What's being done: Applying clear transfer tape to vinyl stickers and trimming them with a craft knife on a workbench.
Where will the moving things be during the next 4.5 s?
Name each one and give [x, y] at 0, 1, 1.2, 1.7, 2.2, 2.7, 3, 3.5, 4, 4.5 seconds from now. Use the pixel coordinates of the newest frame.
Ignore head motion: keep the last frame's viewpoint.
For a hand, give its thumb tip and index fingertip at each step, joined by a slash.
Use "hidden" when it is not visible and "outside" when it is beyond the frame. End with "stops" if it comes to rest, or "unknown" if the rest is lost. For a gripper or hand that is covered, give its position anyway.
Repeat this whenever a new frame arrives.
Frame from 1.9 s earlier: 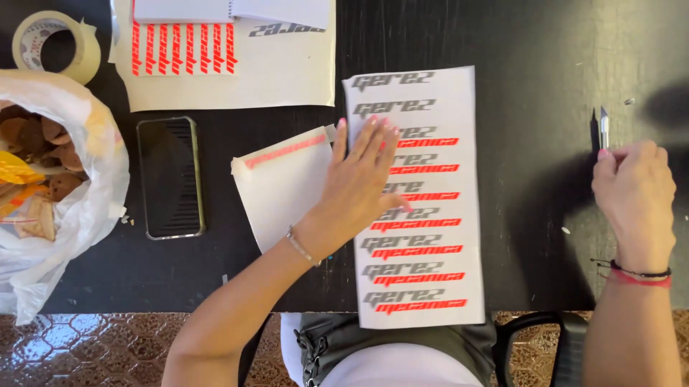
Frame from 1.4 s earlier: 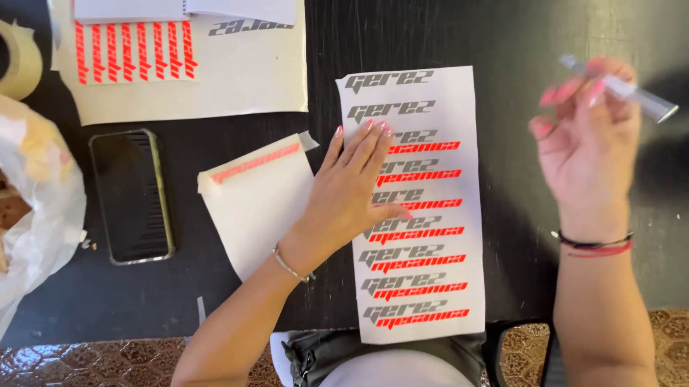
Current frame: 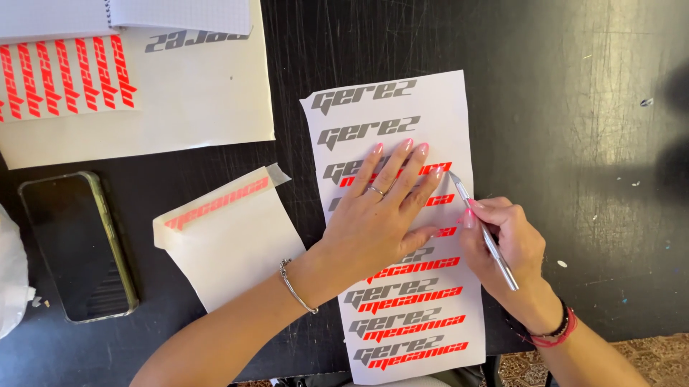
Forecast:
silver craft knife: [483, 231] [485, 227] [492, 232] [491, 225] [496, 218] [463, 212] [536, 115] [502, 103] stops
left hand: [438, 228]/[437, 172] [437, 227]/[437, 177] [435, 224]/[441, 173] [435, 223]/[442, 175] [438, 230]/[428, 158] [439, 234]/[426, 162] [438, 229]/[443, 173] [439, 228]/[448, 171] [444, 228]/[449, 169] [445, 231]/[450, 187]
right hand: [473, 213]/[479, 212] [470, 214]/[478, 208] [481, 218]/[486, 212] [480, 212]/[484, 208] [488, 202]/[473, 190] [462, 196]/[456, 180] [508, 112]/[494, 125] [482, 114]/[470, 135] [481, 112]/[470, 136] [479, 118]/[469, 137]

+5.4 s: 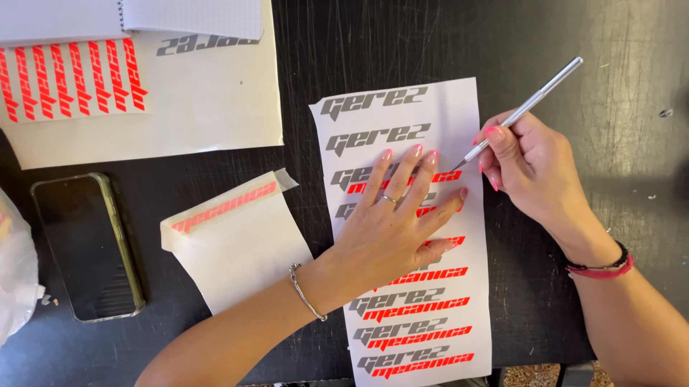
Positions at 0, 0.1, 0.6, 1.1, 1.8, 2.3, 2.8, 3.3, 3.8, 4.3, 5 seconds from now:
silver craft knife: [518, 114] [519, 113] [519, 113] [544, 178] [557, 191] [514, 207] [536, 198] [453, 107] [449, 107] [450, 105] [500, 127]
left hand: [453, 240]/[460, 195] [453, 240]/[459, 195] [453, 240]/[461, 193] [455, 242]/[463, 191] [453, 242]/[463, 193] [394, 187]/[394, 145] [399, 218]/[394, 147] [407, 204]/[395, 190] [406, 210]/[403, 190] [405, 211]/[404, 189] [406, 210]/[392, 196]
right hand: [493, 125]/[483, 143] [492, 125]/[482, 144] [492, 126]/[482, 145] [514, 168]/[507, 155] [552, 164]/[514, 158] [491, 193]/[466, 177] [521, 177]/[485, 168] [421, 118]/[433, 151] [413, 129]/[424, 153] [414, 127]/[425, 153] [457, 134]/[452, 144]

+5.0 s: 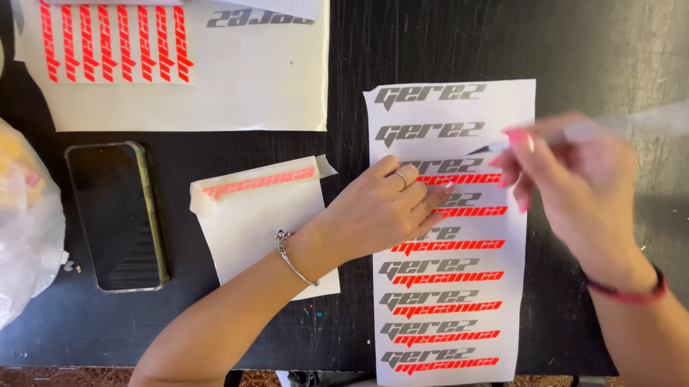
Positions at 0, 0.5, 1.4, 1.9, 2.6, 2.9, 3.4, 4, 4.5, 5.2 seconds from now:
silver craft knife: [560, 133] [514, 228] [515, 228] [522, 225] [537, 226] [543, 225] [518, 302] [543, 228] [530, 236] [527, 233]
left hand: [446, 210]/[432, 194] [447, 212]/[441, 189] [447, 204]/[453, 169] [446, 202]/[446, 167] [450, 198]/[434, 181] [379, 127]/[387, 116] [380, 129]/[389, 106] [389, 139]/[398, 115] [433, 198]/[417, 137] [430, 197]/[418, 140]
right hand: [513, 137]/[503, 147] [477, 201]/[485, 198] [475, 202]/[484, 201] [482, 198]/[489, 201] [494, 197]/[507, 209] [498, 197]/[509, 210] [481, 266]/[495, 273] [514, 195]/[526, 198] [501, 200]/[511, 202] [497, 198]/[505, 201]

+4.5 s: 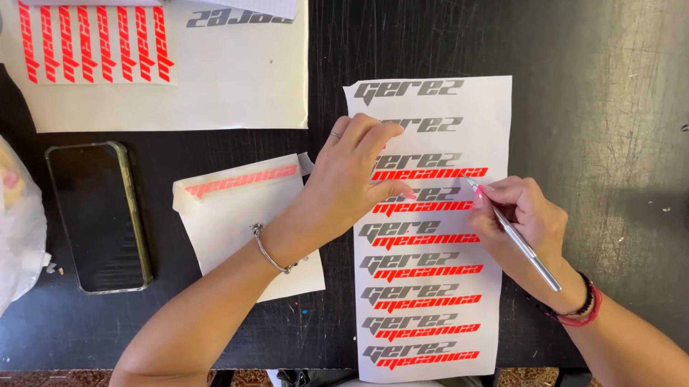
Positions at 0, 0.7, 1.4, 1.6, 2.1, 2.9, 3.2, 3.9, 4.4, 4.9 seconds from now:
silver craft knife: [510, 231] [508, 227] [488, 225] [472, 228] [498, 225] [533, 212] [534, 206] [517, 207] [482, 91] [474, 92]
left hand: [415, 195]/[397, 134] [412, 194]/[399, 138] [412, 194]/[398, 140] [412, 194]/[400, 139] [413, 193]/[399, 140] [359, 114]/[369, 102] [355, 119]/[366, 100] [405, 179]/[397, 113] [426, 228]/[402, 165] [431, 224]/[375, 201]
right hand: [482, 196]/[492, 198] [478, 194]/[485, 197] [474, 197]/[480, 196] [461, 201]/[467, 197] [482, 196]/[487, 197] [511, 176]/[511, 187] [509, 172]/[503, 181] [497, 182]/[492, 170] [457, 89]/[457, 121] [439, 99]/[444, 128]

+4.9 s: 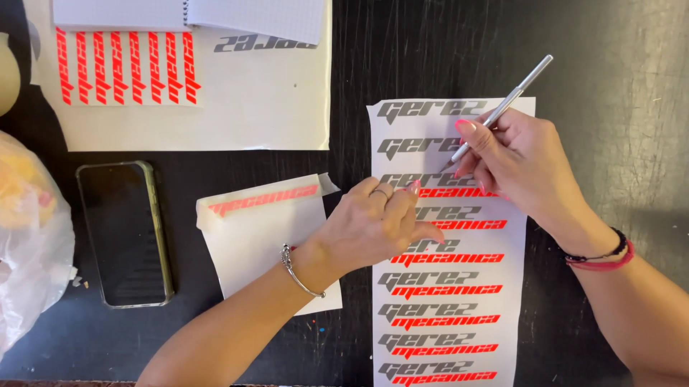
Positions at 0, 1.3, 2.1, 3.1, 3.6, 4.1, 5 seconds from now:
silver craft knife: [495, 115] [502, 115] [502, 116] [512, 109] [519, 104] [512, 109] [512, 111]
left hand: [450, 244]/[393, 219] [449, 241]/[394, 215] [448, 234]/[436, 174] [448, 245]/[414, 218] [444, 234]/[420, 209] [445, 227]/[423, 214] [442, 237]/[429, 207]
right hand: [461, 122]/[464, 149] [466, 122]/[464, 143] [465, 122]/[466, 146] [481, 108]/[483, 139] [485, 106]/[485, 133] [477, 111]/[478, 138] [473, 115]/[478, 138]

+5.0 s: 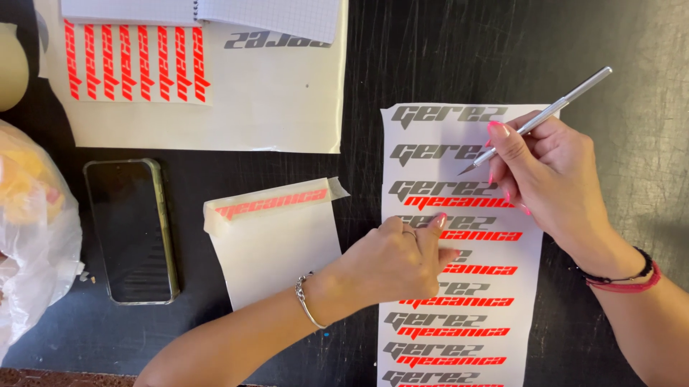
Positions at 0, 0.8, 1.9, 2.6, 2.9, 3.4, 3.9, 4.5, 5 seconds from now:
silver craft knife: [535, 121] [534, 124] [477, 122] [474, 123] [475, 122] [469, 123] stops
left hand: [454, 248]/[441, 217] [441, 298]/[419, 257] [451, 293]/[436, 233] [444, 290]/[423, 219] [447, 287]/[421, 218] [449, 279]/[434, 208] [451, 277]/[439, 221] [444, 273]/[425, 230] [444, 271]/[427, 228]
right hand: [493, 124]/[496, 147] [497, 124]/[496, 153] [450, 139]/[448, 164] [447, 139]/[449, 169] [449, 137]/[453, 170] [445, 141]/[445, 164] [447, 138]/[452, 174] [438, 139]/[449, 178] [441, 139]/[452, 173]

